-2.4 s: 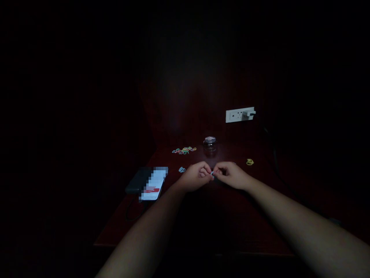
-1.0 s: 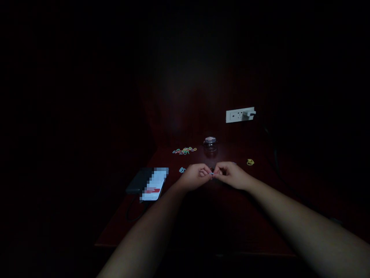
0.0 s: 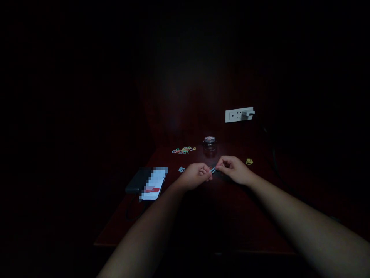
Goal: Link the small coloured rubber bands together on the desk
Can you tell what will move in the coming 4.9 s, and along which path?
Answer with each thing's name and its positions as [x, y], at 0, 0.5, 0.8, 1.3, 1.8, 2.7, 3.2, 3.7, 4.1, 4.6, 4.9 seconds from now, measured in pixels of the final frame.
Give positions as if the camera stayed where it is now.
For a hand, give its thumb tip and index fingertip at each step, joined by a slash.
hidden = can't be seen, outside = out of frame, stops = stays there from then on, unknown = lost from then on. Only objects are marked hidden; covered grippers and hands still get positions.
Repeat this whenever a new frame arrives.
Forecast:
light blue rubber band: [213, 170] [213, 170] [212, 175] [212, 178] [215, 182] stops
left hand: [214, 175]/[212, 175] [213, 176]/[212, 176] [215, 177]/[212, 177] [212, 181]/[211, 181] [213, 186]/[212, 187] [210, 183]/[211, 185] [209, 182]/[210, 183] [209, 181]/[210, 182] [211, 183]/[210, 183] [212, 184]/[211, 182] [212, 183]/[212, 181]
right hand: [215, 168]/[218, 171] [215, 169]/[219, 170] [211, 176]/[214, 178] [213, 177]/[212, 181] [218, 178]/[216, 176] [216, 182]/[213, 174] [217, 181]/[212, 173] [217, 180]/[213, 178] [217, 181]/[213, 181] stops

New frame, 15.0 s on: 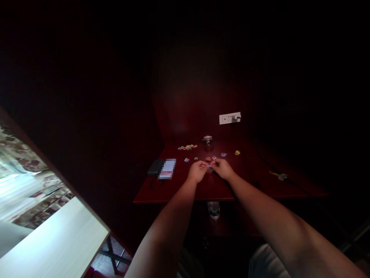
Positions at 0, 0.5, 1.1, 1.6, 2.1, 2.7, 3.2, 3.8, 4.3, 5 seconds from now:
light blue rubber band: [210, 166] [210, 166] [209, 167] [208, 167] [208, 167] [210, 167] [209, 166] [209, 165] [208, 165] [187, 157]
left hand: [208, 167]/[208, 166] [209, 167]/[208, 166] [208, 168]/[208, 168] [207, 168]/[207, 168] [207, 168]/[207, 168] [208, 168]/[208, 168] [208, 168]/[208, 168] [208, 167]/[208, 168] [206, 166]/[207, 167] [185, 157]/[186, 157]
right hand: [211, 166]/[210, 167] [213, 164]/[212, 166] [211, 167]/[211, 169] [211, 167]/[211, 169] [212, 167]/[212, 168] [212, 167]/[213, 168] [212, 164]/[212, 168] [211, 161]/[211, 166] [204, 159]/[208, 162] [203, 162]/[208, 165]

